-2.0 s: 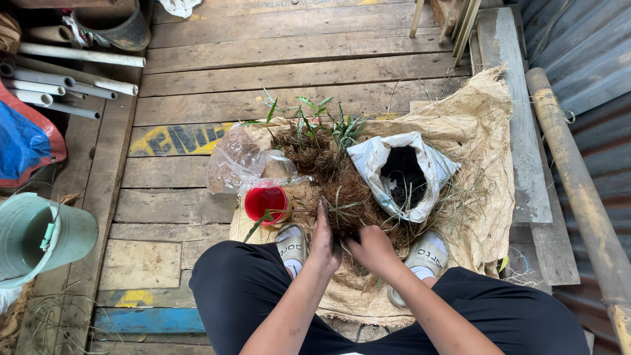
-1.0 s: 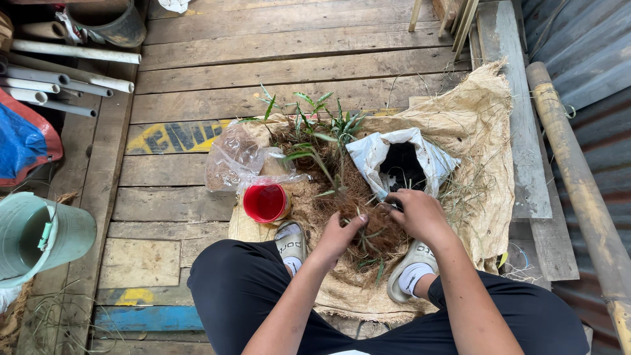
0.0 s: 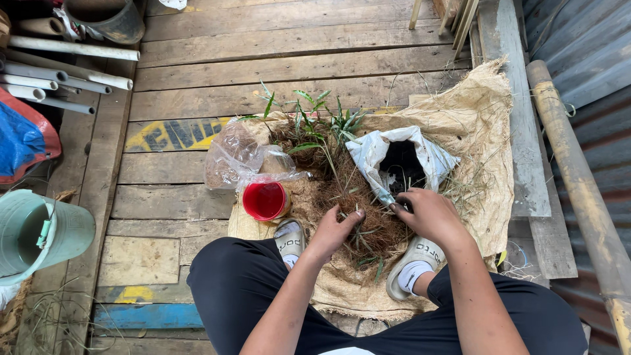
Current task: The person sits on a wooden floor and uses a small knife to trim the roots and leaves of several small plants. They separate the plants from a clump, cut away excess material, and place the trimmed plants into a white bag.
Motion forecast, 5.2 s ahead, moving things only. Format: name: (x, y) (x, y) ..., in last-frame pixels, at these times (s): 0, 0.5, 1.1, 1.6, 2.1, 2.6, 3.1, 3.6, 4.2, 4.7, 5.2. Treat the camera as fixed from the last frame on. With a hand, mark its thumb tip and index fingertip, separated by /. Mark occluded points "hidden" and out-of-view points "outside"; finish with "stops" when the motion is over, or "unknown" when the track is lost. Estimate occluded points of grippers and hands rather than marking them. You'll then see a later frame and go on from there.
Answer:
seedling with coir-wrapped root ball: (347, 205) (332, 200) (335, 208) (353, 217) (345, 209) (342, 203) (329, 195) (349, 194) (345, 198) stops
left hand: (363, 213)/(343, 206) (342, 197)/(334, 201) (312, 198)/(328, 196) (336, 199)/(347, 211) (348, 201)/(337, 200) (351, 199)/(335, 200) (320, 198)/(321, 199) (346, 202)/(338, 201) (335, 203)/(330, 210) (331, 204)/(336, 214) (333, 205)/(346, 208)
right hand: (394, 210)/(400, 200) (358, 237)/(360, 231) (346, 243)/(345, 241) (383, 214)/(379, 198) (389, 203)/(395, 194) (392, 203)/(399, 193) (343, 230)/(340, 224) (358, 218)/(359, 215) (340, 234)/(341, 233) (341, 231)/(341, 234) (355, 228)/(358, 227)

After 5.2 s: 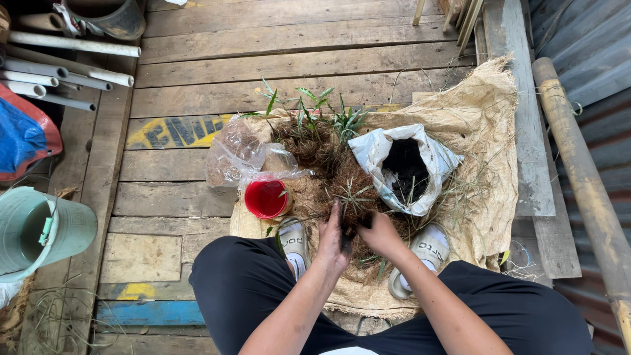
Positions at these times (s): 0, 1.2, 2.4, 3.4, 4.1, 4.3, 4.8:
seedling with coir-wrapped root ball: (351, 200) (359, 205) (357, 193) (361, 195) (361, 202) (363, 203) (370, 209)
left hand: (336, 204)/(348, 207) (354, 203)/(344, 197) (357, 201)/(350, 196) (359, 204)/(336, 185) (361, 210)/(349, 193) (361, 212)/(345, 196) (345, 234)/(337, 228)
right hand: (357, 226)/(361, 226) (403, 189)/(412, 181) (357, 227)/(358, 223) (383, 209)/(384, 185) (371, 219)/(386, 188) (378, 215)/(387, 189) (381, 215)/(387, 188)

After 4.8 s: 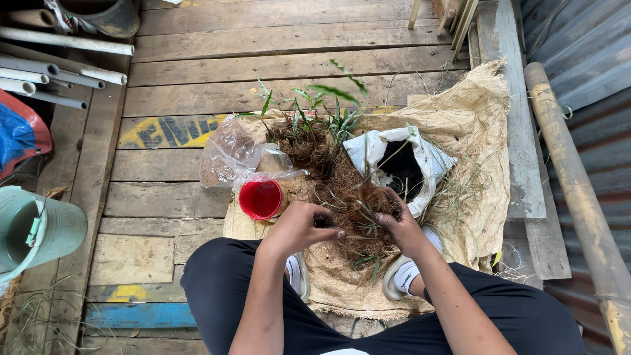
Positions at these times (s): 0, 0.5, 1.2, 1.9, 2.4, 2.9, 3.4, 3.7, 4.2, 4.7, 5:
seedling with coir-wrapped root ball: (367, 210) (350, 226) (344, 230) (361, 221) (372, 198) (367, 195) (333, 179) (320, 175) (352, 190) (353, 209) (343, 190)
left hand: (342, 234)/(334, 228) (324, 178)/(325, 186) (286, 173)/(283, 172) (338, 186)/(339, 180) (344, 186)/(349, 179) (371, 211)/(351, 182) (326, 181)/(308, 174) (315, 180)/(296, 174) (365, 196)/(340, 170) (357, 228)/(343, 192) (348, 206)/(327, 172)
right hand: (378, 216)/(383, 189) (362, 234)/(364, 207) (348, 234)/(355, 210) (381, 215)/(363, 209) (388, 202)/(388, 190) (377, 204)/(391, 180) (371, 200)/(359, 200) (363, 216)/(362, 207) (373, 218)/(371, 208) (386, 224)/(389, 210) (401, 219)/(404, 207)

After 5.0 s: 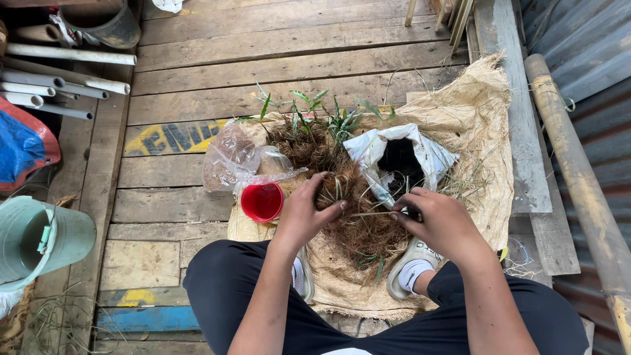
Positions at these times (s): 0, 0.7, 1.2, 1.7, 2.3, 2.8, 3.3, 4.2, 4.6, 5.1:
seedling with coir-wrapped root ball: (340, 191) (342, 191) (342, 227) (344, 192) (323, 164) (362, 191) (358, 180) (349, 174) (332, 166) (331, 165)
left hand: (345, 208)/(323, 174) (341, 209)/(335, 171) (342, 248)/(350, 209) (321, 181)/(340, 161) (299, 152)/(319, 147) (351, 184)/(347, 169) (345, 175)/(338, 165) (340, 171)/(331, 164) (322, 163)/(310, 165) (341, 168)/(318, 153)
right hand: (398, 219)/(401, 208) (432, 202)/(438, 193) (452, 187)/(462, 174) (423, 192)/(423, 190) (376, 213)/(375, 209) (384, 194)/(389, 181) (403, 185)/(413, 178) (367, 206)/(369, 187) (361, 213)/(357, 200) (364, 219)/(360, 213)

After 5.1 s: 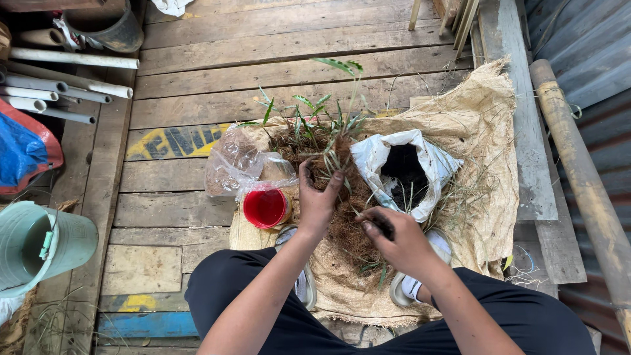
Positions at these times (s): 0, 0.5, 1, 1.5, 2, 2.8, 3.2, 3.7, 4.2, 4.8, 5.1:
seedling with coir-wrapped root ball: (331, 172) (365, 194) (367, 198) (363, 203) (371, 213) (379, 233) (373, 255) (360, 227) (337, 205) (357, 220) (363, 218)
left hand: (342, 175)/(318, 160) (376, 205)/(360, 167) (369, 210)/(361, 178) (370, 216)/(371, 188) (373, 227)/(381, 206) (379, 251)/(387, 231) (374, 264)/(390, 241) (351, 230)/(359, 205) (321, 205)/(329, 175) (356, 218)/(361, 200) (355, 216)/(360, 194)
right hand: (364, 226)/(360, 220) (398, 209)/(398, 203) (380, 220)/(379, 212) (386, 230)/(383, 216) (410, 222)/(411, 209) (429, 215)/(434, 203) (466, 192)/(471, 183) (434, 196)/(435, 194) (421, 198)/(423, 191) (400, 196)/(402, 191) (413, 188)/(432, 170)

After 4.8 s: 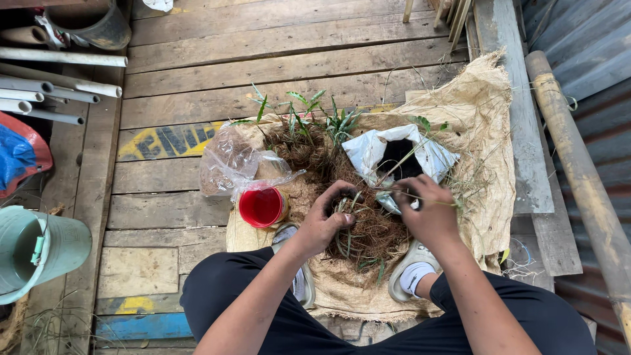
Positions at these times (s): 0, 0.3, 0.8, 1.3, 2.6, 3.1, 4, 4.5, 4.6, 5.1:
seedling with coir-wrapped root ball: (353, 219) (359, 217) (343, 202) (335, 195) (349, 185) (375, 208) (362, 197) (337, 182) stops
left hand: (352, 218)/(356, 198) (351, 215)/(355, 193) (335, 199)/(332, 173) (327, 184)/(319, 167) (361, 205)/(338, 162) (367, 234)/(367, 186) (356, 209)/(346, 177) (347, 187)/(321, 167) (347, 186)/(326, 168) (350, 192)/(327, 165)
right hand: (395, 193)/(398, 189) (408, 185)/(427, 167) (364, 227)/(361, 204) (355, 236)/(358, 230) (377, 233)/(368, 223) (407, 222)/(412, 212) (364, 224)/(365, 213) (355, 226)/(359, 221) (356, 228)/(359, 223) (359, 235)/(359, 222)

